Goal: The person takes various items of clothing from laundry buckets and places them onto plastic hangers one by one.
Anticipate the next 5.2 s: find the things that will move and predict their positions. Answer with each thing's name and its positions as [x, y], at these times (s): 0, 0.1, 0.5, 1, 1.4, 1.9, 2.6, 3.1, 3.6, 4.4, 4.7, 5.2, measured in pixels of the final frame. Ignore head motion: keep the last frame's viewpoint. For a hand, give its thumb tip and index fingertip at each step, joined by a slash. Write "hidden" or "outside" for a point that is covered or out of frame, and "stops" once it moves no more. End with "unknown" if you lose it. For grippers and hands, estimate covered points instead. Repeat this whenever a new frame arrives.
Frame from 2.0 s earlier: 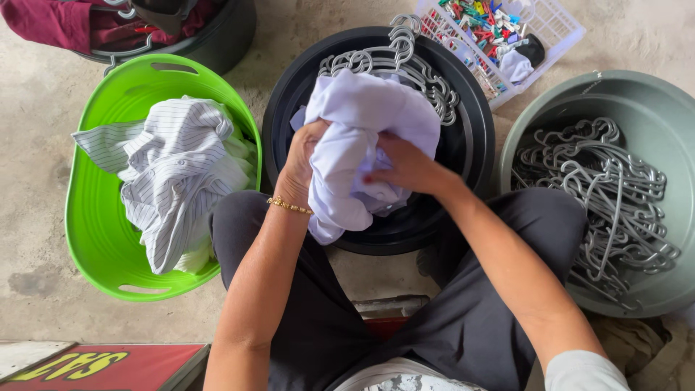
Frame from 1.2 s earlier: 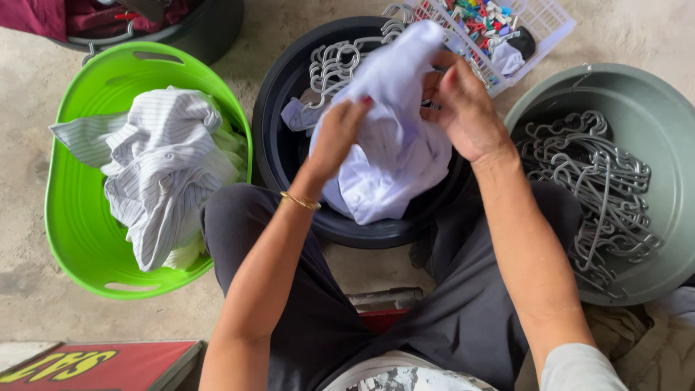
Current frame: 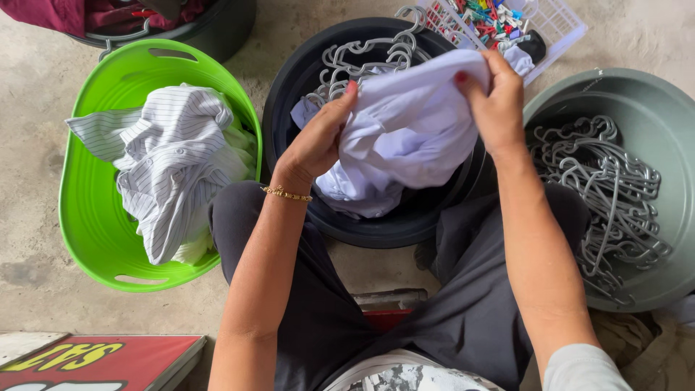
pale lavender-white shirt: [402, 130] [393, 130] [391, 131] [389, 143] [379, 128] [362, 146] [361, 145] [357, 145] [345, 146] [366, 146] stops
left hand: [351, 87]/[385, 108] [342, 91]/[377, 95] [335, 133]/[377, 121] [385, 121]/[374, 127] [378, 110]/[349, 92] [399, 132]/[407, 124] [379, 100]/[377, 94] [380, 108]/[378, 96] [414, 131]/[396, 115] [380, 98]/[363, 104] [406, 121]/[400, 118] [390, 110]/[392, 112]
right hand: [453, 76]/[459, 66] [441, 88]/[465, 71] [372, 174]/[364, 165] [434, 119]/[421, 99] [461, 89]/[474, 103] [421, 120]/[413, 106] [408, 128]/[405, 121] [404, 142]/[405, 139] [433, 95]/[418, 94] [456, 97]/[445, 96] [439, 104]/[432, 105] [405, 148]/[403, 116]

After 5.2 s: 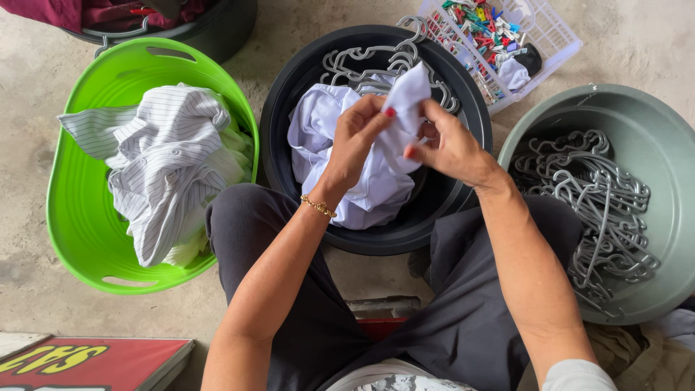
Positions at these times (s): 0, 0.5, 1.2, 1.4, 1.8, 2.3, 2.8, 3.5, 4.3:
pale lavender-white shirt: [364, 152] [378, 146] [398, 145] [398, 159] [376, 173] [399, 152] [386, 157] [391, 152] [386, 146]
left hand: [392, 114]/[394, 116] [372, 137]/[376, 122] [335, 142]/[340, 112] [338, 143]/[338, 119] [401, 143]/[403, 115] [361, 117]/[362, 107] [391, 112]/[366, 101] [369, 108]/[370, 110] [355, 82]/[339, 81]
right hand: [406, 152]/[405, 120] [468, 140]/[473, 124] [487, 144]/[488, 132] [484, 155]/[480, 150] [389, 159]/[386, 146] [471, 113]/[471, 103] [412, 132]/[404, 119] [434, 105]/[442, 99] [444, 101]/[439, 111]

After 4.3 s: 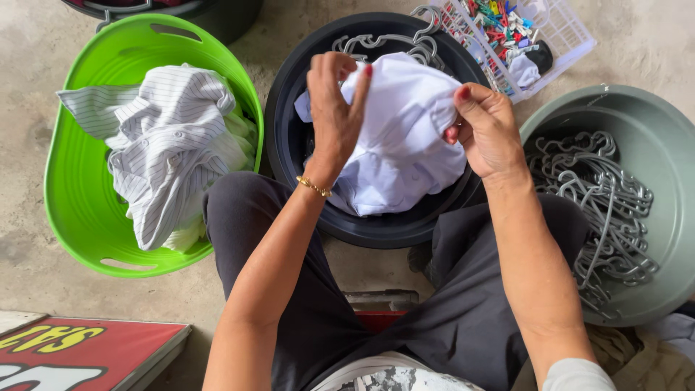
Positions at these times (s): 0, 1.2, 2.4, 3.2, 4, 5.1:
pale lavender-white shirt: [396, 136] [402, 136] [402, 138] [412, 136] [407, 138] [388, 153]
left hand: [367, 67]/[351, 65] [400, 132]/[388, 134] [424, 124]/[409, 111] [411, 126]/[405, 84] [424, 146]/[417, 87] [333, 117]/[334, 115]
right hand: [459, 91]/[453, 102] [461, 80]/[461, 87] [439, 104]/[431, 89] [440, 107]/[444, 103] [466, 99]/[466, 79] [392, 146]/[382, 139]

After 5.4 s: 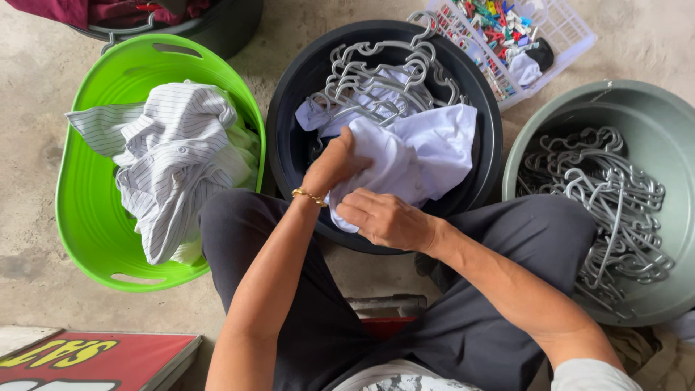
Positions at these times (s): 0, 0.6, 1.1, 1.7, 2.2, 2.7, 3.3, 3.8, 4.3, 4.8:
pale lavender-white shirt: [402, 157] [382, 163] [384, 173] [375, 187] [371, 164] [365, 154] [380, 153] [378, 148] [378, 139] [380, 148]
gray plastic hanger: hidden hidden [371, 89] [371, 89] [372, 81] [358, 74] [429, 106] [399, 95] [416, 56] [483, 82]
left hand: [370, 160]/[347, 134] [346, 127]/[371, 111] [388, 180]/[387, 156] [369, 182]/[375, 169] [338, 152]/[344, 142] [350, 143]/[354, 144] [313, 115]/[317, 112] [370, 109]/[381, 56] [354, 88]/[356, 70] [381, 114]/[386, 89]
right hand: [354, 216]/[340, 202] [411, 141]/[396, 131] [405, 167]/[392, 136] [398, 202]/[388, 192] [387, 111]/[379, 93] [414, 89]/[406, 88] [514, 110]/[514, 105] [459, 109]/[456, 100] [473, 70]/[479, 73] [419, 106]/[424, 105]

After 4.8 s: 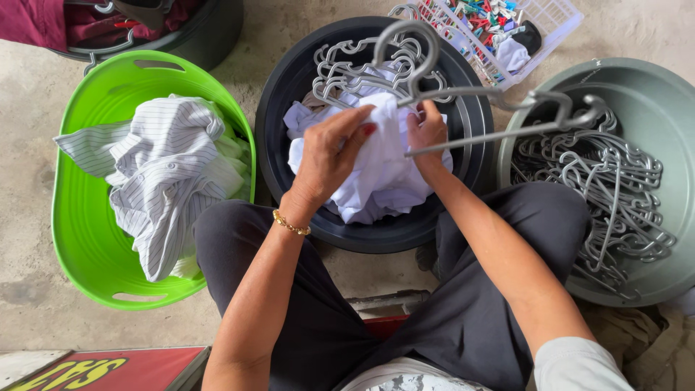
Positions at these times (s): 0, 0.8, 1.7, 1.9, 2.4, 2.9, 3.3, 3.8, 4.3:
pale lavender-white shirt: [371, 157] [361, 145] [365, 146] [361, 157] [359, 162] [367, 158] stops
gray plastic hanger: [440, 117] [363, 105] [362, 102] [359, 123] [379, 141] [371, 133] hidden hidden hidden
left hand: [367, 127]/[370, 102] [304, 97]/[310, 83] [314, 95]/[319, 83] [328, 111]/[329, 77] [374, 147]/[377, 137] [374, 125]/[373, 120] [382, 145]/[377, 127] [376, 145]/[380, 134] [390, 147]/[390, 134]
right hand: [410, 112]/[415, 111] [455, 108]/[458, 98] [414, 127]/[408, 119] [416, 146]/[415, 140] [424, 156]/[411, 129] [422, 133]/[415, 124] [411, 155]/[402, 137] [409, 133]/[416, 131] [403, 134]/[400, 121]

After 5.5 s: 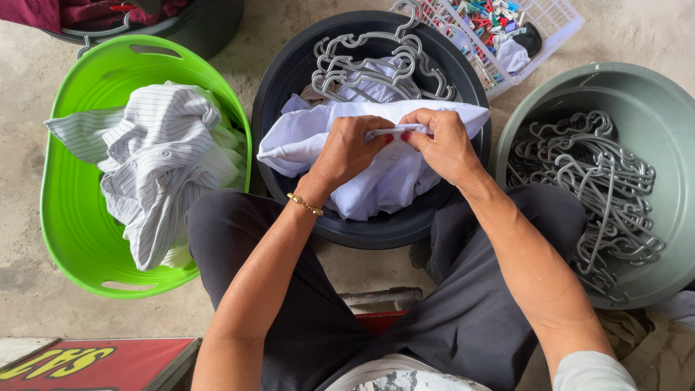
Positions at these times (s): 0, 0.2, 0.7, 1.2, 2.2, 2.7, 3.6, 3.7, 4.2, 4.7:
left hand: [390, 139]/[392, 126] [388, 137]/[392, 130] [390, 133]/[389, 123] [393, 140]/[391, 132] [389, 137]/[387, 131] [390, 137]/[387, 128] [383, 128]/[378, 129] [381, 130]/[378, 130] [382, 136]/[378, 133] [386, 139]/[380, 137]
right hand: [406, 136]/[400, 128] [404, 138]/[398, 130] [401, 130]/[400, 120] [406, 135]/[400, 127] [401, 130]/[401, 117] [402, 128]/[397, 123] [392, 133]/[389, 122] [392, 132]/[388, 123] [395, 133]/[393, 129] [399, 130]/[400, 127]

